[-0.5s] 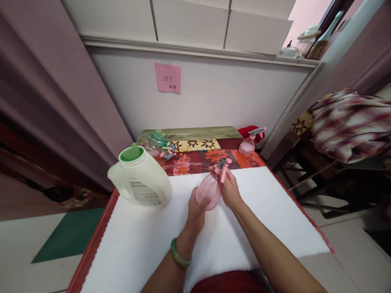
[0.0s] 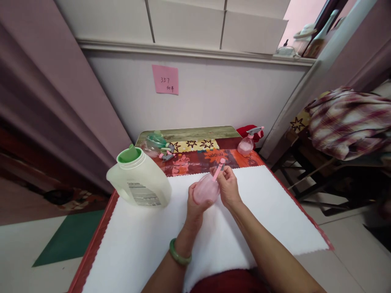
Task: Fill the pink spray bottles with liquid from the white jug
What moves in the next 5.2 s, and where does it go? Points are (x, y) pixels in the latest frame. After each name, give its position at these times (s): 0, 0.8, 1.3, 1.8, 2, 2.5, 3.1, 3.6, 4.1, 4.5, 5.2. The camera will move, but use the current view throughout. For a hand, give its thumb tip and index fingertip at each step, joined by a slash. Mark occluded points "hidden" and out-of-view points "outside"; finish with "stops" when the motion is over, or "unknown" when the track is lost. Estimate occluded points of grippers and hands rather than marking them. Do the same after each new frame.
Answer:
left hand: (212, 201)/(199, 185) (199, 189)/(215, 189) (194, 187)/(216, 189) (198, 192)/(210, 185) (206, 196)/(203, 186) (194, 191)/(209, 185) (201, 193)/(205, 182) (215, 202)/(187, 184) (197, 188)/(213, 185) (214, 201)/(201, 183) (187, 188)/(215, 200)
right hand: (215, 170)/(220, 172) (221, 167)/(217, 172) (216, 168)/(215, 172) (216, 168)/(213, 173) (217, 168)/(214, 172) (218, 169)/(215, 172) (218, 168)/(215, 171) (221, 167)/(214, 170) (220, 168)/(214, 171) (218, 165)/(213, 169) (215, 172)/(203, 170)

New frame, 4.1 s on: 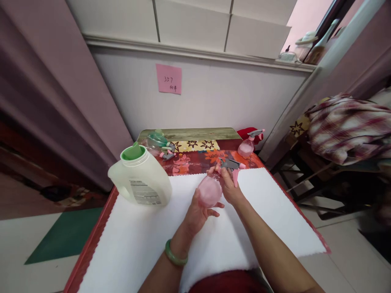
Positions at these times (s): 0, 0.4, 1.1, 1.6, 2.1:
pink spray bottle: (211, 188) (209, 187) (206, 192) (209, 192) (214, 197)
left hand: (199, 188)/(215, 185) (216, 201)/(202, 182) (189, 187)/(217, 200) (193, 187)/(218, 197) (198, 189)/(223, 215)
right hand: (223, 168)/(217, 171) (221, 165)/(215, 169) (219, 172)/(206, 170) (218, 172)/(209, 173) (219, 180)/(214, 181)

